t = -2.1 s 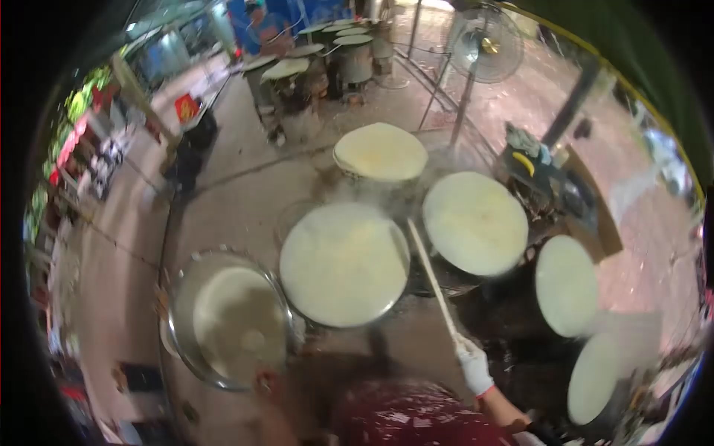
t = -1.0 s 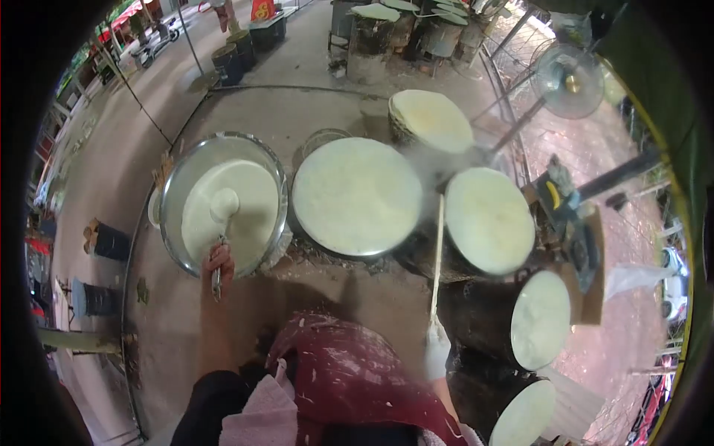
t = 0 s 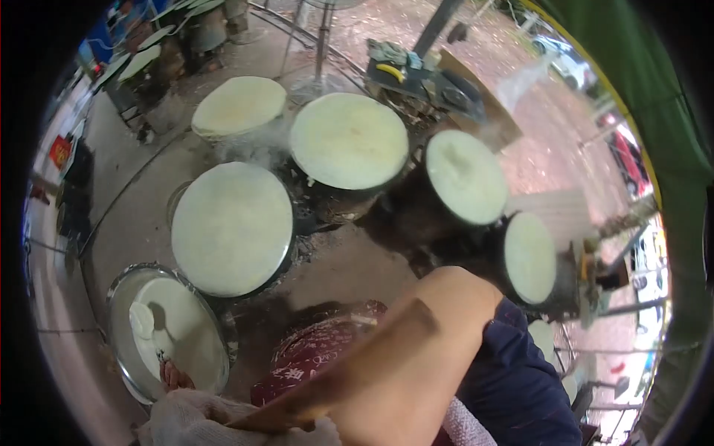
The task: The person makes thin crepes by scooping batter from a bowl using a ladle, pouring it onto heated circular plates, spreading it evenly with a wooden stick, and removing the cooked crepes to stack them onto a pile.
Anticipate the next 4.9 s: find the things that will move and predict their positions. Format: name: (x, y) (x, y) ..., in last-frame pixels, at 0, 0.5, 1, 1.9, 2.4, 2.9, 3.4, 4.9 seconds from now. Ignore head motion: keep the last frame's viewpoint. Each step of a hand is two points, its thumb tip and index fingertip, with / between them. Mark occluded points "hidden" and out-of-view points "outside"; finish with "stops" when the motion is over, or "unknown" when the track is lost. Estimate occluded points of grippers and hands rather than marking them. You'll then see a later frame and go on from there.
metal ladle: (153, 343) (139, 326) (142, 316) (154, 322) (163, 331) (168, 336) (174, 351) (134, 370)
long flat wooden stick: (324, 379) (187, 327) (406, 106) (366, 52) outside (206, 129) (198, 142) (204, 333)
thin round crepe: (348, 140) (348, 140) (348, 140) (339, 123) (304, 51) (236, 105) stops
left hand: (161, 367)/(163, 366) (156, 353)/(155, 346) (147, 339)/(141, 331) (164, 350)/(159, 336) (173, 354)/(169, 342) (182, 363)/(182, 358) (189, 370)/(192, 365) (153, 389)/(157, 384)
right hand: outside (214, 351)/(199, 333) (399, 143)/(416, 137) (363, 77)/(365, 75) (262, 12)/(261, 7) (222, 115)/(221, 115) (242, 143)/(238, 133) (266, 335)/(254, 319)

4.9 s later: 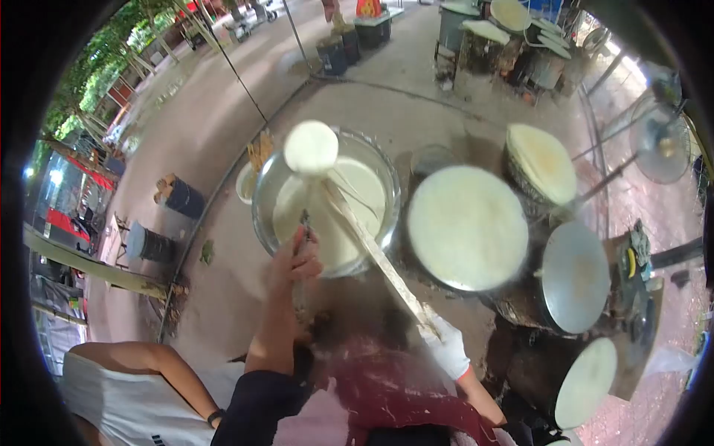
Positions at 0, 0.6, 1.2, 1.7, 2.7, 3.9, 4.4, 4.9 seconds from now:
metal ladle: (306, 201) (304, 145) (572, 247) (594, 277) (552, 215) (567, 251) (557, 235) (539, 298)
long flat wooden stick: (385, 265) (470, 258) (569, 312) (601, 307) (596, 281) (595, 295) (598, 297) (584, 318)
left hand: (294, 229)/(309, 235) (307, 175)/(313, 186) (554, 257)/(552, 273) (587, 291)/(583, 286) (535, 250)/(532, 243) (558, 280)/(553, 285) (550, 254)/(543, 252) (529, 310)/(525, 305)
right hand: (423, 330)/(428, 310) (465, 319)/(474, 309) (543, 358)/(549, 353) (585, 339)/(587, 340) (587, 311)/(582, 308) (603, 315)/(597, 310) (607, 314)/(604, 306) (593, 343)/(588, 335)

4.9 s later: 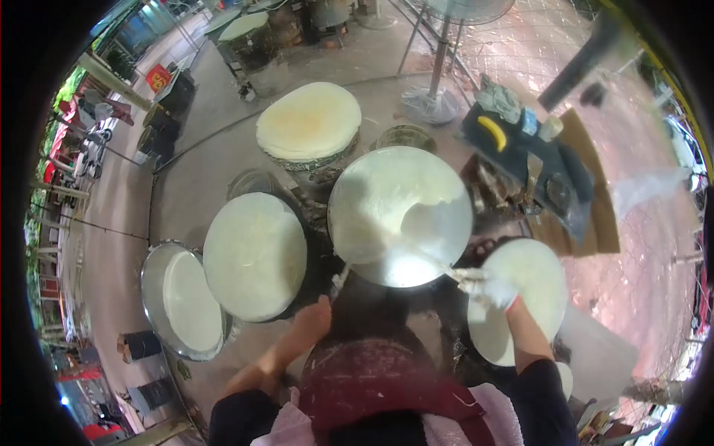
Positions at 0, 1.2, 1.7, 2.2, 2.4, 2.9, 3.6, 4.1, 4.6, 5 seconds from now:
metal ladle: (337, 284) (297, 263) (309, 281) (328, 278) (341, 277) (402, 206) (363, 232) (389, 272) outside outside
long flat wooden stick: (430, 260) (411, 260) (419, 281) (420, 190) (459, 282) (460, 275) (431, 272) (436, 380) outside outside
left hand: (326, 307)/(321, 303) (293, 321)/(295, 314) (315, 326)/(316, 327) (331, 327)/(336, 330) (346, 314)/(349, 318) (404, 224)/(402, 233) (345, 250)/(352, 255) (351, 301)/(351, 308) outside outside
right hand: (461, 282)/(454, 272) (404, 301)/(407, 304) (434, 313)/(438, 306) (441, 237)/(454, 223) (452, 297)/(452, 285) (463, 315)/(461, 305) (413, 309)/(413, 299) (407, 415)/(422, 408) outside outside

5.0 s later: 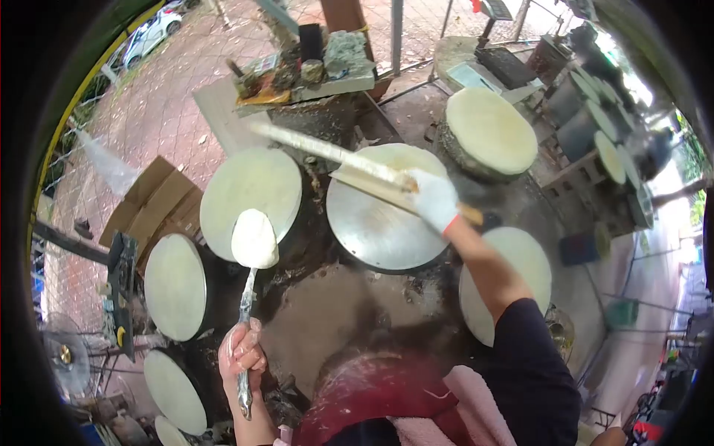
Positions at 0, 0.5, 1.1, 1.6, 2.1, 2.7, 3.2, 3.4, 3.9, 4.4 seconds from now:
metal ladle: (249, 290) (309, 218) (408, 176) (403, 165) (292, 178) (271, 224) (273, 243) (278, 246) (281, 237) (324, 207)
long flat wooden stick: (357, 164) (572, 89) (562, 137) (447, 219) (423, 232) (453, 212) (410, 190) (423, 208) (427, 195) (427, 207)
thin round crepe: (388, 175) (490, 95) (490, 130) stops
left hand: (233, 327)/(248, 327) (287, 248)/(304, 253) (405, 196)/(411, 211) (387, 198)/(380, 184) (288, 223)/(289, 221) (287, 267)/(290, 267) (293, 278)/(295, 278) (295, 277)/(298, 279) (295, 271)/(296, 276) (317, 244)/(309, 243)
right hand: (409, 190)/(406, 174) (543, 102)/(550, 98) (540, 158)/(551, 159) (446, 260)/(457, 252) (419, 252)/(421, 245) (448, 232)/(446, 226) (441, 223)/(433, 220) (445, 220)/(438, 215) (444, 207)/(437, 202) (442, 219)/(435, 216)

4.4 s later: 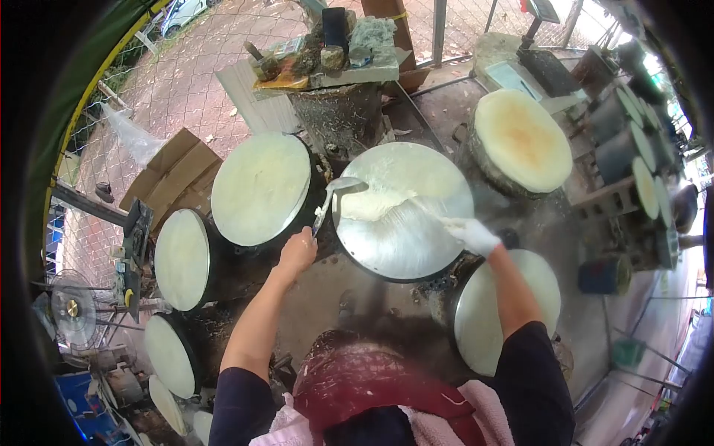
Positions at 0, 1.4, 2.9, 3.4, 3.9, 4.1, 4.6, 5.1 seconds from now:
metal ladle: (326, 205) (241, 270) (298, 256) (354, 204) (378, 192) (395, 194) (388, 241) (353, 220)
long flat wooden stick: (437, 217) (417, 269) (441, 267) (455, 264) (432, 268) (448, 277) (400, 265) (413, 265)
left hand: (314, 242)/(306, 240) (248, 307)/(252, 306) (305, 296)/(308, 297) (357, 227)/(359, 230) (379, 213)/(376, 219) (380, 220)/(382, 221) (388, 257)/(393, 261) (330, 242)/(322, 246)
right hand: (450, 234)/(444, 228) (405, 290)/(405, 300) (437, 291)/(441, 281) (446, 276)/(449, 265) (431, 292)/(437, 279) (433, 296)/(443, 284) (400, 299)/(400, 287) (422, 291)/(429, 278)

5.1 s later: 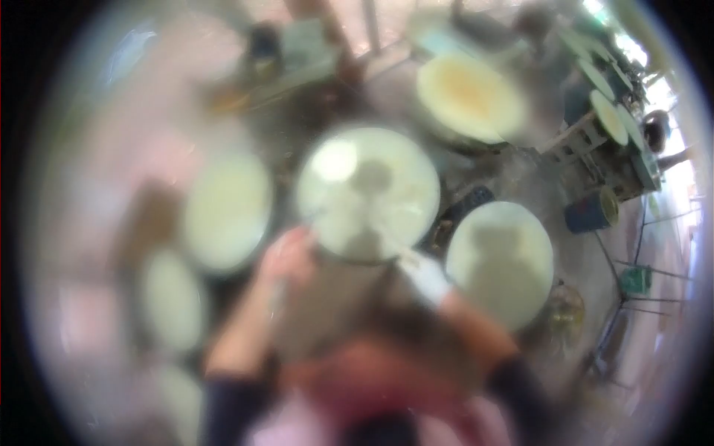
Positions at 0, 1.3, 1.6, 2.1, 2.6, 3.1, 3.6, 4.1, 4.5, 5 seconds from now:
metal ladle: (312, 206) (185, 309) (145, 311) (137, 309) (156, 300) (181, 325) (191, 404) outside outside (341, 436)
long flat wooden stick: (388, 240) (239, 188) (221, 161) (148, 162) outside (412, 89) (392, 96) (220, 255) (259, 400) (322, 409)
thin round crepe: (228, 212) (228, 212) (219, 214) (174, 206) (417, 104) (472, 93) (472, 93) hidden hidden hidden
left hand: (296, 234)/(288, 238) (185, 337)/(185, 341) (147, 334)/(148, 342) (141, 330)/(142, 334) (153, 329)/(158, 319) (180, 367)/(178, 351) (204, 426)/(205, 430) outside outside (349, 433)/(349, 427)
right hand: (404, 263)/(408, 249) (250, 230)/(268, 208) (224, 200)/(237, 179) (147, 189)/(155, 172) (391, 25)/(390, 16) (450, 97)/(448, 94) (418, 113)/(425, 108) (251, 262)/(246, 263) (268, 385)/(258, 385) (315, 392)/(311, 387)

